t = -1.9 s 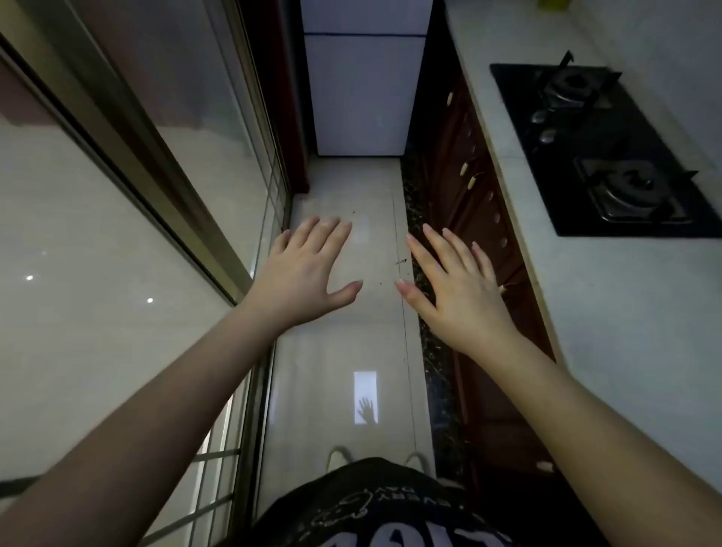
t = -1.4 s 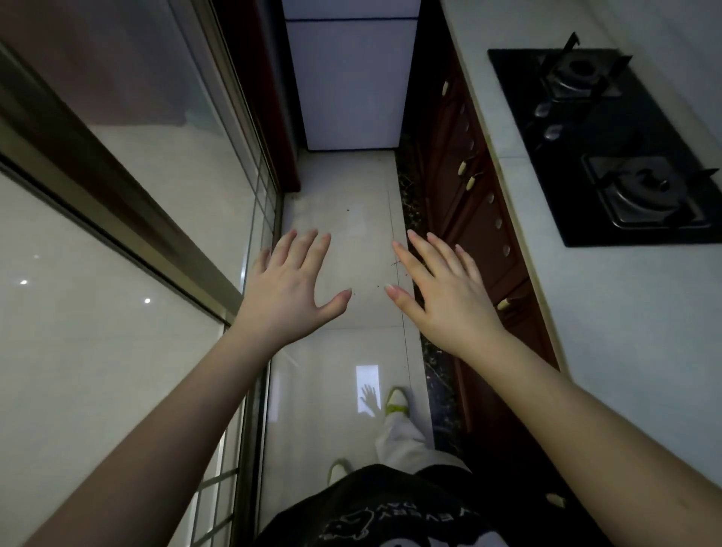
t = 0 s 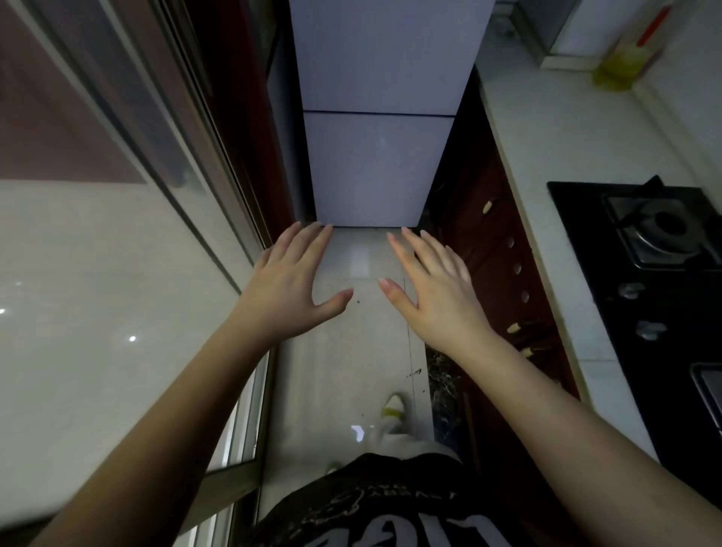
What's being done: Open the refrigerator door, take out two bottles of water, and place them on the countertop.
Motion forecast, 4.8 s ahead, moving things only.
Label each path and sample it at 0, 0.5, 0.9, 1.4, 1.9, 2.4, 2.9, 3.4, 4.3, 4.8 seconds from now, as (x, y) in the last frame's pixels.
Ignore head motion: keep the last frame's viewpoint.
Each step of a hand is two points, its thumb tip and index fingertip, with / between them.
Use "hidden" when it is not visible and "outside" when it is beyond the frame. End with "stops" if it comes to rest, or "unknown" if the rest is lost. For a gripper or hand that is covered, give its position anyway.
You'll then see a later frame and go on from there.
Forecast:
left hand: (351, 288)/(327, 221) (385, 163)/(363, 121) (369, 98)/(352, 62) (334, 47)/(319, 18) (345, 30)/(326, 8) outside outside outside outside outside
right hand: (385, 278)/(394, 232) (416, 143)/(422, 114) (396, 83)/(401, 62) (353, 32)/(361, 14) (361, 11)/outside outside outside outside outside outside

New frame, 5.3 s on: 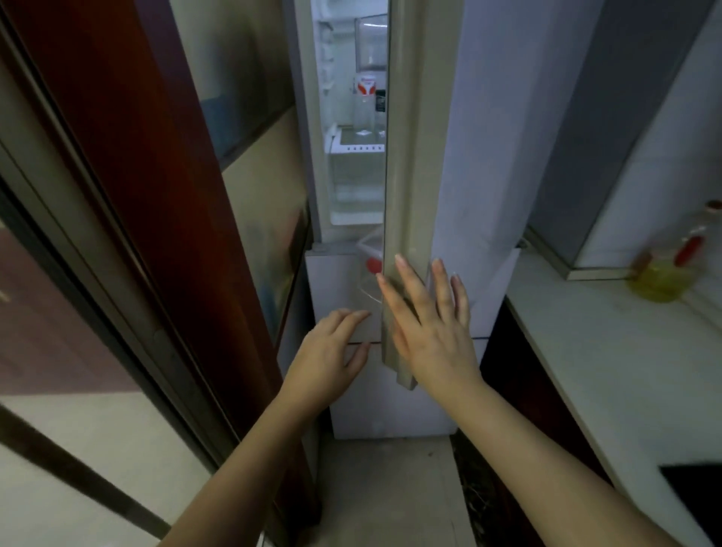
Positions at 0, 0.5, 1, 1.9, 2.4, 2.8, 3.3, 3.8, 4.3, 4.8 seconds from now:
upper refrigerator door: (474, 152) (596, 172) (719, 167) (651, 142) stops
left hand: (368, 340)/(367, 308) (495, 349)/(498, 314) (609, 378)/(613, 347) (474, 328)/(469, 292) (394, 255)/(391, 217) (389, 201)/(383, 161) (409, 147)/(400, 111) (409, 133)/(405, 99) (411, 117)/(409, 88) (417, 96)/(393, 67)
right hand: (406, 312)/(391, 267) (564, 377)/(564, 321) (695, 391)/outside (507, 331)/(508, 282) (441, 242)/(448, 209) (433, 188)/(444, 153) (436, 125)/(446, 92) (433, 127)/(441, 97) (431, 119)/(439, 87) (424, 100)/(465, 78)

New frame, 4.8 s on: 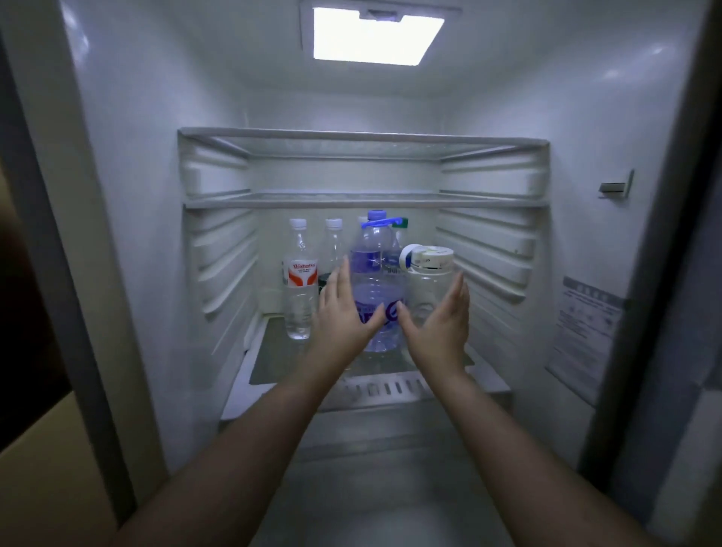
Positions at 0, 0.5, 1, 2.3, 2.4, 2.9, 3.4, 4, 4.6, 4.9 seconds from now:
large water bottle with purple cap and handle: (377, 282) (377, 283) (380, 282) (350, 341) (343, 349) (369, 468) outside hidden hidden hidden
clear wide bottle with white lid: (429, 295) (430, 298) (428, 302) (438, 356) (445, 366) (502, 465) outside hidden hidden hidden
left hand: (387, 303)/(343, 256) (397, 293)/(344, 272) (401, 288)/(350, 272) (352, 347)/(341, 311) (347, 357)/(339, 318) (375, 505)/(358, 404) unknown
right hand: (398, 306)/(462, 275) (400, 298)/(452, 277) (399, 302)/(439, 282) (412, 337)/(452, 304) (420, 347)/(457, 315) (488, 456)/(480, 384) outside/(600, 501) unknown

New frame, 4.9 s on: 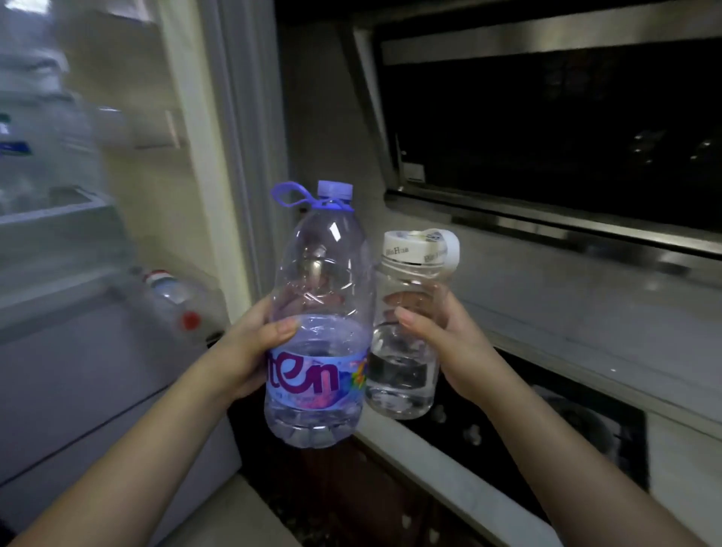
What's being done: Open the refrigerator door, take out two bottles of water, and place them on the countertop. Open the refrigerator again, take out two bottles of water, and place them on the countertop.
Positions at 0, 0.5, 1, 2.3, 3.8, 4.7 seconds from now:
large water bottle with purple cap and handle: (320, 319) (556, 377) (713, 456) (655, 481) (662, 471) (662, 471)
clear wide bottle with white lid: (408, 325) outside outside outside outside hidden
left hand: (306, 331)/(328, 290) (721, 437)/(664, 380) outside outside (689, 543)/(634, 493) outside
right hand: (392, 318)/(398, 282) outside outside outside (710, 546)/(716, 543) outside

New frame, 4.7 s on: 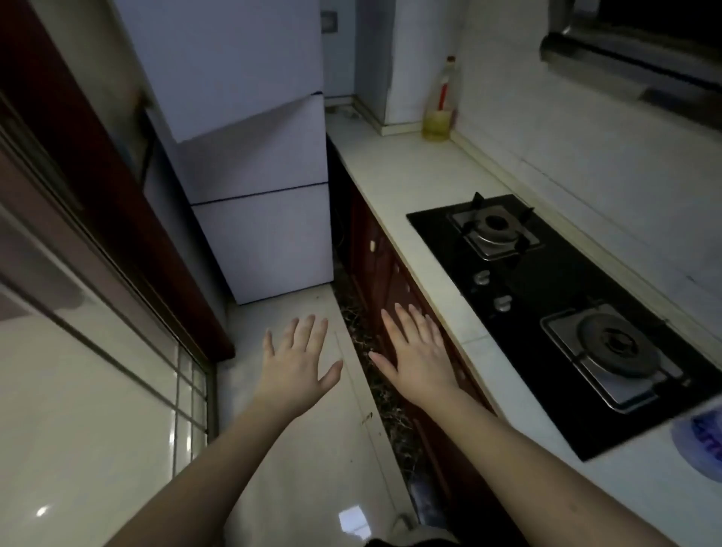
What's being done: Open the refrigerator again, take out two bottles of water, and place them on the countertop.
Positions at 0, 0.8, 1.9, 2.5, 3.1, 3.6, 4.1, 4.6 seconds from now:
upper refrigerator door: (226, 56) (226, 56) (226, 56) outside outside outside outside (395, 29)
left hand: (339, 361)/(320, 326) (268, 231)/(245, 208) (183, 133)/(165, 107) (176, 111)/(161, 90) (187, 152)/(188, 129) (200, 148)/(193, 126) (238, 153)/(228, 131) (250, 143)/(240, 122)
right hand: (373, 351)/(386, 311) (294, 223)/(302, 209) (210, 142)/(220, 133) (198, 118)/(206, 107) (165, 110)/(160, 92) (207, 131)/(204, 102) (261, 138)/(269, 108) (273, 136)/(271, 104)

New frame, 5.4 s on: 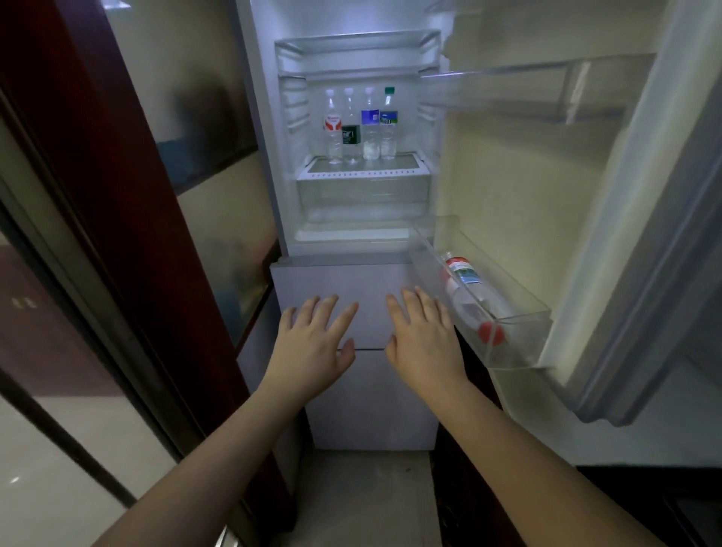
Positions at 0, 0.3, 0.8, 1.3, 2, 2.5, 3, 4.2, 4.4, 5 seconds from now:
small water bottle with dark green label: (351, 129) (351, 129) (351, 129) (351, 129) (351, 129) (351, 129) (351, 129) (354, 130) (358, 129) (367, 130)
left hand: (347, 341)/(346, 308) (335, 297)/(330, 274) (310, 240)/(308, 221) (333, 186)/(329, 168) (339, 146)/(333, 128) (338, 138)/(328, 122) (339, 124)/(317, 126) (344, 129)/(329, 131) (346, 131)/(335, 130) (352, 130)/(346, 129)
right hand: (398, 346)/(397, 303) (376, 308)/(379, 268) (351, 221)/(358, 194) (350, 178)/(361, 157) (349, 147)/(358, 129) (344, 137)/(357, 121) (344, 141)/(359, 128) (340, 138)/(353, 131) (344, 134)/(356, 129) (353, 135)/(366, 126)

